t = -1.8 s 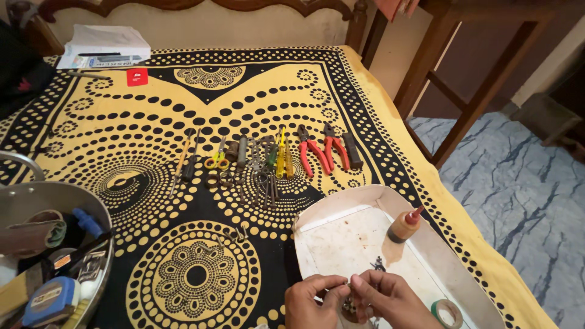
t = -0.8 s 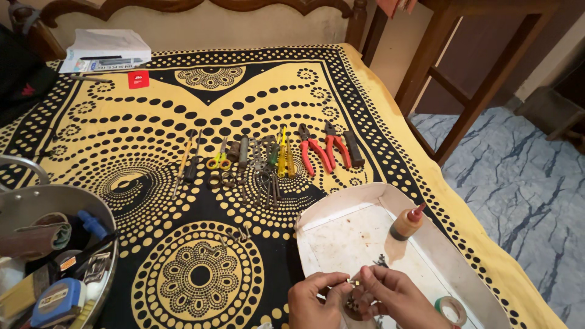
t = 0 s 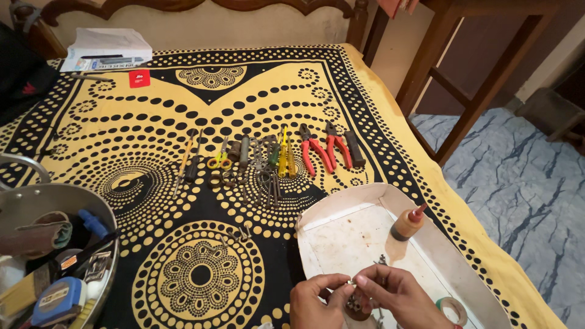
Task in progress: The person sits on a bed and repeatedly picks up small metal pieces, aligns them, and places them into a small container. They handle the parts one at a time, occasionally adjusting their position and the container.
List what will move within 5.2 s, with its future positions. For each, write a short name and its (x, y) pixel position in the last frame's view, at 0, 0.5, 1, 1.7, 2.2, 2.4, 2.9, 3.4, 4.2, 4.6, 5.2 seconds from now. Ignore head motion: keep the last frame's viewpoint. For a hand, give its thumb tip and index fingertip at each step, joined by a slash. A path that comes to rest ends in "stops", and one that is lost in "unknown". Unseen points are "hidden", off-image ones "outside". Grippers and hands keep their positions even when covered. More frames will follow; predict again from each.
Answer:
right hand: (361, 280)/(355, 285) (359, 280)/(353, 286) (362, 278)/(354, 280) (363, 281)/(354, 275) (360, 289)/(353, 276) (364, 276)/(353, 283) (366, 274)/(356, 272) (363, 282)/(355, 271) (364, 273)/(356, 285) (368, 275)/(356, 273) (368, 273)/(355, 273)

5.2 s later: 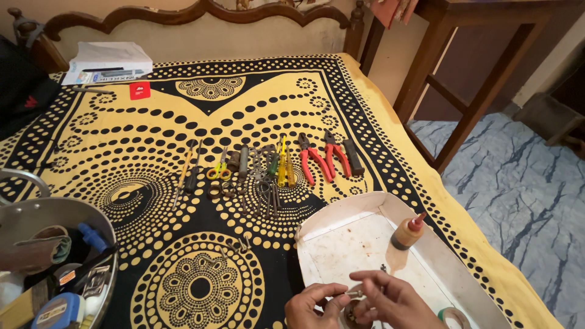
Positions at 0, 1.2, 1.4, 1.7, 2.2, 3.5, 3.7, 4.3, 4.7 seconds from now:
long silver bolt: (353, 292) (353, 293) (352, 292) (350, 291) (348, 291) (347, 292) (351, 292) (349, 291) (342, 283)
left hand: (344, 299)/(342, 284) (345, 297)/(343, 283) (344, 297)/(344, 283) (343, 296)/(341, 283) (342, 297)/(340, 284) (341, 298)/(339, 284) (343, 297)/(340, 283) (340, 296)/(337, 282) (335, 290)/(330, 277)
right hand: (367, 285)/(354, 284) (368, 287)/(355, 286) (365, 287)/(353, 301) (362, 295)/(353, 285) (362, 299)/(357, 291) (362, 291)/(354, 287) (372, 275)/(356, 290) (363, 294)/(354, 287) (358, 314)/(356, 301)

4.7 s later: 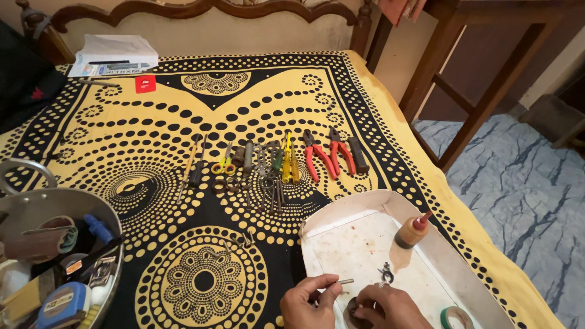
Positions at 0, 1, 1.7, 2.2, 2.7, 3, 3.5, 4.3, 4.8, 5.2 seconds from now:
long silver bolt: (346, 281) (252, 238) hidden hidden hidden hidden hidden hidden hidden hidden
long thin metal screw: hidden hidden hidden (385, 318) (385, 318) (386, 326) (381, 281) (333, 294) (291, 258) (268, 238)
left hand: (339, 288)/(334, 275) (235, 274)/(237, 266) (211, 290)/(212, 285) (300, 255)/(298, 250) (326, 278)/(338, 285) (345, 282)/(342, 285) (357, 293)/(354, 290) (331, 299)/(328, 297) (230, 274)/(222, 271) (261, 286)/(258, 280)
right hand: (361, 312)/(359, 299) (255, 239)/(254, 239) (230, 257)/(229, 254) (381, 275)/(382, 263) (395, 314)/(407, 311) (382, 316)/(393, 316) (388, 288)/(382, 285) (342, 295)/(334, 289) (297, 263)/(296, 256) (275, 238)/(279, 234)

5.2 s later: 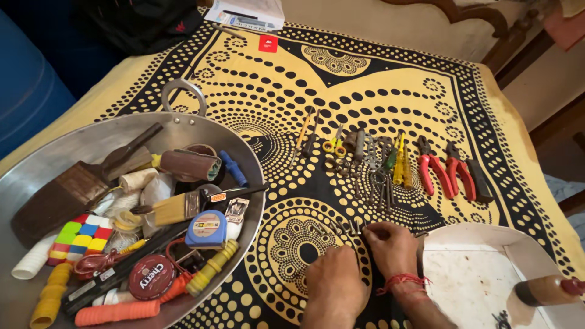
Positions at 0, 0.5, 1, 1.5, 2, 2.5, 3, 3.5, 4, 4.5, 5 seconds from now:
small silver screw: outside outside outside outside outside (455, 281) (435, 286) (387, 249) (366, 236) stops
left hand: (352, 277)/(348, 269) (382, 291)/(379, 271) outside/(458, 321) outside outside/(444, 314) (452, 287)/(443, 275) (435, 287)/(427, 286) (381, 301)/(370, 268) (374, 309)/(364, 273) (373, 295)/(373, 261) outside
right hand: (367, 230)/(371, 228) (386, 249)/(387, 238) outside outside outside (470, 286)/(459, 275) (443, 297)/(438, 290) (386, 251)/(389, 250) (366, 231)/(371, 232) (388, 245)/(391, 236) outside

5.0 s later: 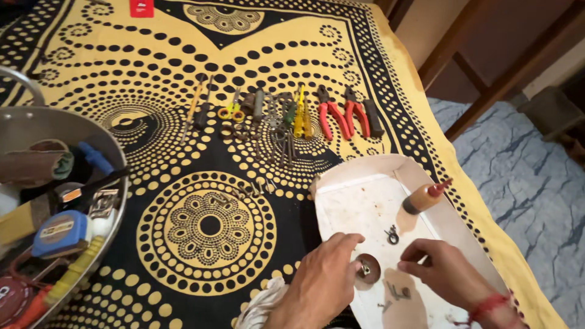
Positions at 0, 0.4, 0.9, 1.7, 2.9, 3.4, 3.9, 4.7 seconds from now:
small silver screw: (391, 289) (391, 289) (387, 283) (340, 220) (281, 183) stops
short dark screw: (404, 293) (404, 293) (404, 293) (404, 293) (404, 293) (404, 293) (405, 295) (394, 271)
left hand: (354, 263)/(357, 240) (355, 270)/(357, 250) (354, 268)/(357, 249) (334, 228)/(332, 220) (290, 243)/(279, 209) (313, 219)/(312, 195) (353, 263)/(355, 247) (324, 235)/(324, 226)
right hand: (398, 264)/(407, 265) (394, 290)/(407, 288) (388, 286)/(395, 290) (350, 227)/(341, 222) (283, 184)/(284, 180) (339, 204)/(340, 193) (398, 286)/(406, 284) (392, 270)/(401, 274)

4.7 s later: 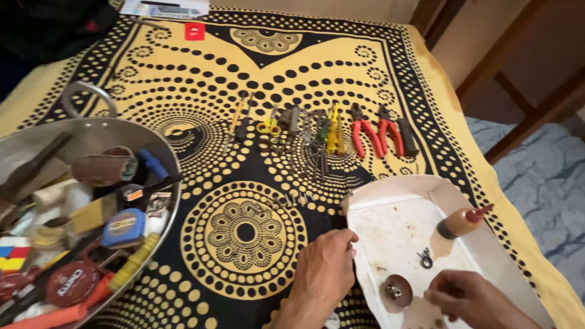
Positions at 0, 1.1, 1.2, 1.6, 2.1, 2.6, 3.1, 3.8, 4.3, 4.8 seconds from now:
short dark screw: (427, 296) (281, 217) (264, 214) (244, 216) hidden hidden hidden hidden hidden hidden
small silver screw: hidden hidden hidden hidden hidden hidden outside (429, 304) (387, 263) (312, 204)
left hand: (354, 250)/(355, 241) (272, 256)/(262, 247) (272, 267)/(258, 249) (275, 264)/(259, 252) (277, 255)/(276, 249) (405, 318)/(412, 305) (386, 303)/(391, 293) (393, 296)/(397, 292) (383, 263)/(377, 263) (322, 277)/(323, 274)
right hand: (425, 295)/(434, 301) (290, 219)/(291, 213) (274, 218)/(275, 212) (253, 215)/(251, 208) (293, 228)/(290, 222) outside/(434, 321) outside (429, 309)/(429, 304) (394, 275)/(392, 264) (312, 205)/(315, 199)

